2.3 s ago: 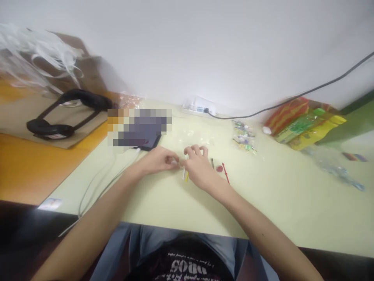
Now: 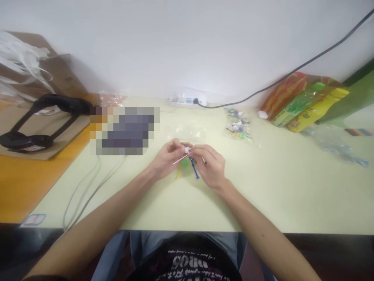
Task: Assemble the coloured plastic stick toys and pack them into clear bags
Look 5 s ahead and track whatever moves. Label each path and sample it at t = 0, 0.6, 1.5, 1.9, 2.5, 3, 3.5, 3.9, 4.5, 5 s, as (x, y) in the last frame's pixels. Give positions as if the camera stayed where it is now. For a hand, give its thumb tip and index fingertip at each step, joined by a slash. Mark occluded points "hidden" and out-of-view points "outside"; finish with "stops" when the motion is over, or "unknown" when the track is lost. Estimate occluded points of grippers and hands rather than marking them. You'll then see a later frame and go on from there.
white suction cup: (186, 150) (186, 152) (185, 158) (185, 159) (170, 154) (165, 159) stops
white plastic stick: (182, 158) (181, 160) (182, 168) (181, 168) hidden hidden hidden (162, 173) stops
yellow suction cup: (180, 158) (180, 158) (180, 158) (180, 158) (180, 158) (180, 158) (180, 158) (175, 149) (173, 157) (171, 159)
yellow plastic stick: (178, 173) (178, 173) (178, 173) (178, 173) (178, 173) (178, 173) (178, 173) (178, 173) (175, 170) (179, 163)
left hand: (188, 151)/(180, 153) (187, 154)/(186, 147) (186, 163)/(184, 156) (185, 165)/(183, 157) (172, 157)/(171, 151) (169, 163)/(168, 159) (179, 164)/(183, 152) (175, 152)/(178, 148) (173, 161)/(176, 156) (172, 164)/(173, 160)
right hand: (197, 153)/(188, 156) (194, 154)/(187, 157) (193, 158)/(188, 165) (192, 158)/(188, 165) (184, 160)/(184, 156) (184, 165)/(183, 160) (187, 162)/(184, 159) (181, 164)/(180, 161) (180, 164)/(179, 167) (186, 157)/(183, 160)

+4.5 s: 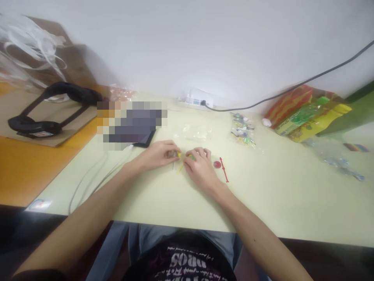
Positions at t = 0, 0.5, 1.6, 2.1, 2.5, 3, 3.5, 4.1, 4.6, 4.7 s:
yellow suction cup: (179, 155) (178, 157) (188, 156) (188, 159) (189, 161) (189, 165) (182, 149) (179, 160) stops
yellow plastic stick: (181, 168) (188, 162) (190, 153) (186, 159) (187, 165) (188, 171) (184, 151) (180, 165) stops
left hand: (180, 159)/(182, 154) (179, 161)/(180, 158) (185, 158)/(186, 151) (186, 161)/(188, 154) (186, 163)/(189, 157) (189, 168)/(190, 163) (181, 154)/(181, 148) (179, 163)/(183, 159) (180, 164)/(186, 157) (183, 163)/(189, 156)
right hand: (186, 162)/(185, 165) (194, 156)/(191, 159) (190, 160)/(193, 159) (189, 160)/(191, 161) (190, 162)/(193, 163) (192, 163)/(192, 168) (204, 151)/(201, 150) (194, 163)/(191, 164) (191, 162)/(189, 162) (190, 161)/(189, 160)

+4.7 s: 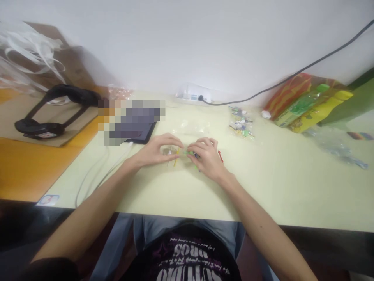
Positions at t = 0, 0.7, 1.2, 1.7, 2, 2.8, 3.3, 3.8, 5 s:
green suction cup: (185, 151) (178, 145) (183, 147) (182, 145) (182, 142) (184, 146) (187, 148) (189, 150) (189, 152)
green plastic stick: (194, 160) (194, 160) (194, 160) (193, 164) (200, 153) (201, 153) (195, 155) (197, 154) (192, 154)
left hand: (180, 157)/(185, 150) (176, 146)/(176, 146) (181, 150)/(182, 148) (181, 147)/(183, 141) (180, 146)/(183, 140) (184, 151)/(185, 146) (185, 152)/(186, 146) (187, 156)/(188, 149) (186, 155)/(187, 149)
right hand: (187, 155)/(186, 154) (193, 155)/(192, 157) (194, 155)/(193, 159) (192, 155)/(190, 158) (195, 146)/(195, 148) (196, 146)/(197, 147) (192, 152)/(196, 148) (192, 153)/(195, 151) (189, 154)/(192, 152)

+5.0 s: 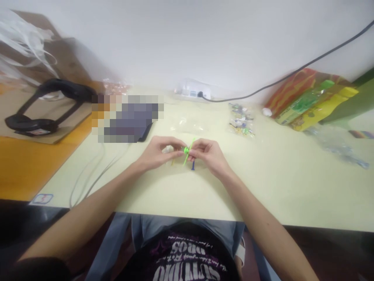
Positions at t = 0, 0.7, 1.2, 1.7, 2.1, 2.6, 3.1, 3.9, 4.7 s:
green plastic stick: (189, 154) (189, 156) (189, 157) (189, 154) (183, 157) stops
blue suction cup: (193, 151) (193, 151) (193, 151) (193, 151) (193, 151) (193, 151) (191, 147) (181, 141) (179, 141)
left hand: (184, 154)/(185, 148) (185, 155)/(186, 149) (185, 156)/(185, 150) (184, 149)/(185, 143) (183, 155)/(186, 151) (180, 156)/(184, 150) (188, 153)/(188, 150) (177, 140)/(183, 140) (181, 145)/(181, 141)
right hand: (187, 153)/(190, 151) (187, 154)/(191, 153) (187, 156)/(191, 153) (191, 147)/(194, 147) (197, 149)/(198, 145) (193, 150)/(189, 149) (193, 147)/(191, 150) (195, 157)/(194, 158) (192, 156)/(191, 159)

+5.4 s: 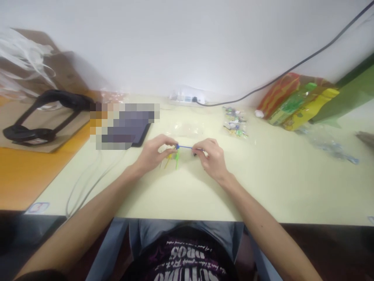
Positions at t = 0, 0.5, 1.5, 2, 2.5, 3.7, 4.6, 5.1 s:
blue suction cup: (177, 146) (179, 147) (184, 158) (184, 160) (186, 155) (181, 157) stops
blue plastic stick: (187, 148) (187, 149) (180, 162) (178, 167) (185, 156) (182, 161) stops
black plastic stick: (203, 161) (203, 161) (203, 161) (203, 161) (203, 161) (203, 161) (201, 146) (200, 148)
left hand: (177, 150)/(177, 146) (178, 151)/(178, 144) (183, 162)/(185, 158) (184, 164)/(186, 159) (185, 159)/(186, 152) (196, 159)/(200, 151) (196, 154)/(200, 148) (195, 154)/(197, 148)
right hand: (196, 148)/(192, 153) (191, 152)/(193, 151) (187, 166)/(190, 161) (185, 165)/(190, 162) (196, 150)/(201, 139) (202, 158)/(206, 160) (201, 145)/(202, 150) (199, 150)/(201, 150)

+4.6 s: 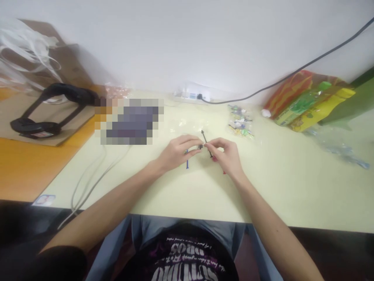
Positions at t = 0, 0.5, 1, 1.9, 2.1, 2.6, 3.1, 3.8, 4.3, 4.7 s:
black suction cup: (200, 147) (201, 146) (203, 149) (203, 150) (204, 151) (204, 152) (205, 153) (202, 153) (198, 156) (197, 157)
black plastic stick: (207, 144) (206, 146) (206, 148) (206, 150) (206, 151) (207, 152) (207, 152) (204, 154) (200, 159) (198, 160)
left hand: (200, 152)/(205, 146) (200, 152)/(202, 146) (201, 154)/(203, 147) (202, 156)/(204, 149) (201, 156)/(205, 150) (205, 156)/(205, 151) (205, 156)/(205, 152) (203, 157)/(204, 153) (199, 160)/(202, 158) (198, 161)/(200, 158)
right hand: (206, 144)/(207, 148) (205, 149)/(206, 149) (206, 149)/(207, 149) (206, 152)/(208, 153) (206, 152)/(209, 152) (206, 153)/(209, 153) (206, 153)/(209, 153) (226, 137)/(230, 142) (229, 135)/(232, 142) (214, 145)/(219, 146)

